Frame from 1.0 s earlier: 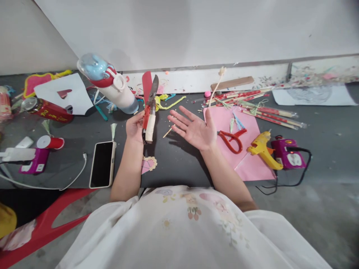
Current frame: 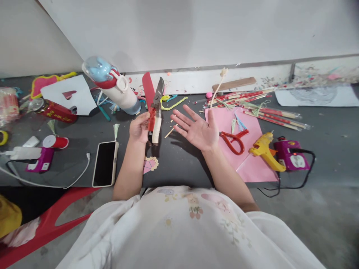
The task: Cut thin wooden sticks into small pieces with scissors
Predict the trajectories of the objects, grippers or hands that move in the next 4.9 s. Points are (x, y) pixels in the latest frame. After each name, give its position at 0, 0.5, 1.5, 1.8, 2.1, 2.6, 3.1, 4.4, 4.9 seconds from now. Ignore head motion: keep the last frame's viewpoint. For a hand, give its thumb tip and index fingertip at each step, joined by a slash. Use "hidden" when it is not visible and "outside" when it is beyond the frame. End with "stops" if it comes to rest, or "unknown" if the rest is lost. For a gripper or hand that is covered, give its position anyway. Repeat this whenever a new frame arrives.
pruning shears with red and white handles: (156, 110) (153, 128) (78, 144) (80, 144) (83, 144) (82, 140) stops
left hand: (150, 114)/(151, 116) (148, 129)/(149, 126) (73, 144)/(71, 144) (77, 144)/(72, 144) (77, 144)/(75, 145) (112, 147)/(115, 141) (158, 151)/(159, 146) (173, 156)/(177, 150) (167, 150)/(165, 144)
right hand: (210, 107)/(186, 106) (198, 113)/(184, 114) (171, 138)/(168, 134) (171, 139)/(167, 134) (170, 138)/(165, 133) (183, 124)/(157, 126) (191, 144)/(160, 147) (210, 150)/(190, 136) (203, 149)/(181, 136)

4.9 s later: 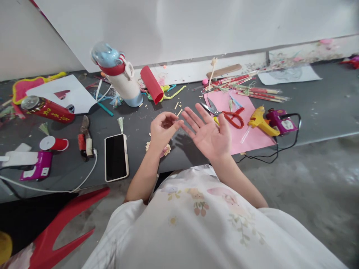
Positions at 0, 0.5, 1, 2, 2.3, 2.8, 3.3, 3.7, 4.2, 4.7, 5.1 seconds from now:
left hand: (185, 122)/(179, 121) (171, 120)/(175, 118) (165, 116)/(168, 114) (195, 138)/(206, 124) (190, 131)/(199, 113) (194, 140)/(204, 123) (192, 137)/(200, 119) (190, 127)/(192, 121) (203, 134)/(206, 127) (204, 136)/(207, 129) (199, 141)/(207, 140)
right hand: (221, 111)/(199, 104) (212, 114)/(194, 107) (212, 116)/(194, 109) (232, 111)/(210, 100) (232, 112)/(210, 101) (227, 113)/(211, 104) (223, 114)/(210, 109) (226, 112)/(214, 106) (234, 108)/(216, 96) (238, 105)/(217, 92) (239, 106)/(215, 93)

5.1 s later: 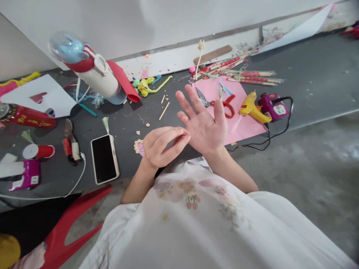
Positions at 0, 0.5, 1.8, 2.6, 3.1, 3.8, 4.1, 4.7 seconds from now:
left hand: (181, 139)/(189, 138) (180, 139)/(190, 139) (180, 134)/(184, 130) (159, 113)/(158, 115) (164, 105)/(161, 89) (174, 112)/(175, 98) (160, 108)/(163, 101) (162, 113)/(161, 116)
right hand: (219, 97)/(190, 86) (222, 99)/(187, 89) (210, 100)/(186, 99) (176, 82)/(179, 96) (187, 75)/(167, 85) (186, 79)/(165, 89) (186, 79)/(182, 93) (178, 90)/(186, 103)

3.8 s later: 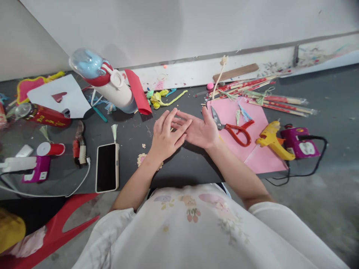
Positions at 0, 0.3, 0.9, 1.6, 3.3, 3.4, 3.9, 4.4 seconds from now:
scissors with red and yellow handles: (226, 127) (226, 127) (226, 127) (226, 127) (221, 130) (220, 130) (224, 128) (192, 126)
thin wooden stick: (175, 125) (175, 125) (175, 125) (175, 125) (178, 121) (179, 121) (169, 112) (167, 112)
left hand: (184, 135)/(188, 121) (170, 128)/(175, 121) (171, 130)/(170, 132) (170, 130)/(169, 132) (170, 129)/(174, 127) (171, 130)/(174, 128) (161, 123)/(164, 120) (156, 127)/(158, 122)
right hand: (203, 105)/(178, 112) (203, 104)/(196, 117) (192, 113)/(198, 126) (189, 114)/(196, 127) (218, 144)/(227, 132) (219, 143)/(229, 130) (221, 144)/(228, 126) (183, 142)/(187, 122)

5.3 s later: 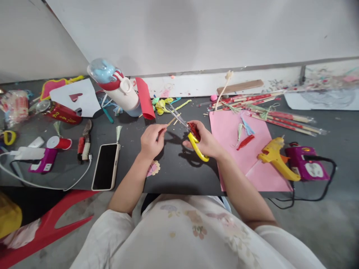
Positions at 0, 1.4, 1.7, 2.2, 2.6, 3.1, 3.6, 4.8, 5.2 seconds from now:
scissors with red and yellow handles: (188, 130) (190, 130) (190, 130) (188, 131) (182, 137) (184, 137) (183, 137) (187, 133) (184, 130)
thin wooden stick: (171, 123) (170, 122) (170, 122) (169, 123) (166, 130) (168, 130) (168, 130) (166, 124) (160, 116)
left hand: (165, 131)/(168, 127) (164, 131)/(167, 127) (164, 131)/(166, 127) (164, 131)/(166, 127) (165, 130)/(166, 131) (167, 132)/(168, 137) (167, 132)/(167, 139) (160, 123)/(161, 119) (194, 157)/(181, 135)
right hand: (183, 145)/(188, 125) (183, 144)/(189, 126) (184, 144)/(189, 126) (183, 141)/(187, 127) (179, 147)/(182, 133) (181, 149)/(184, 131) (181, 149)/(184, 132) (181, 140)/(185, 131) (178, 134)/(180, 129)

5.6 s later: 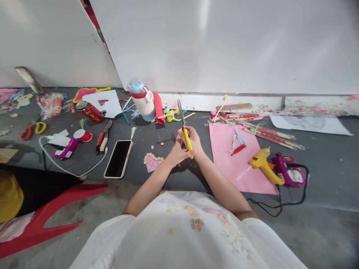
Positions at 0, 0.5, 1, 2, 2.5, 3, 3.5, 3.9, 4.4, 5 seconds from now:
scissors with red and yellow handles: (185, 128) (185, 129) (185, 131) (186, 130) (184, 132) (182, 133) (178, 138) (178, 138) (179, 140) (184, 134)
thin wooden stick: (165, 116) (164, 115) (165, 115) (166, 115) (163, 118) (162, 123) (156, 132) (158, 131) (159, 130) (163, 122)
left hand: (197, 151)/(188, 132) (197, 155)/(189, 134) (197, 155)/(188, 135) (198, 156)/(186, 130) (198, 154)/(185, 131) (175, 134)/(174, 130) (161, 130)/(161, 129) (162, 134)/(165, 135) (163, 134)/(164, 137) (194, 149)/(181, 130)
right hand: (179, 132)/(182, 129) (179, 135)/(183, 129) (179, 136)/(184, 130) (178, 139)/(181, 141) (176, 140)/(179, 142) (179, 141)/(184, 142) (176, 145)/(181, 143) (175, 146)/(179, 141) (175, 146)/(183, 146) (178, 139)/(181, 142)

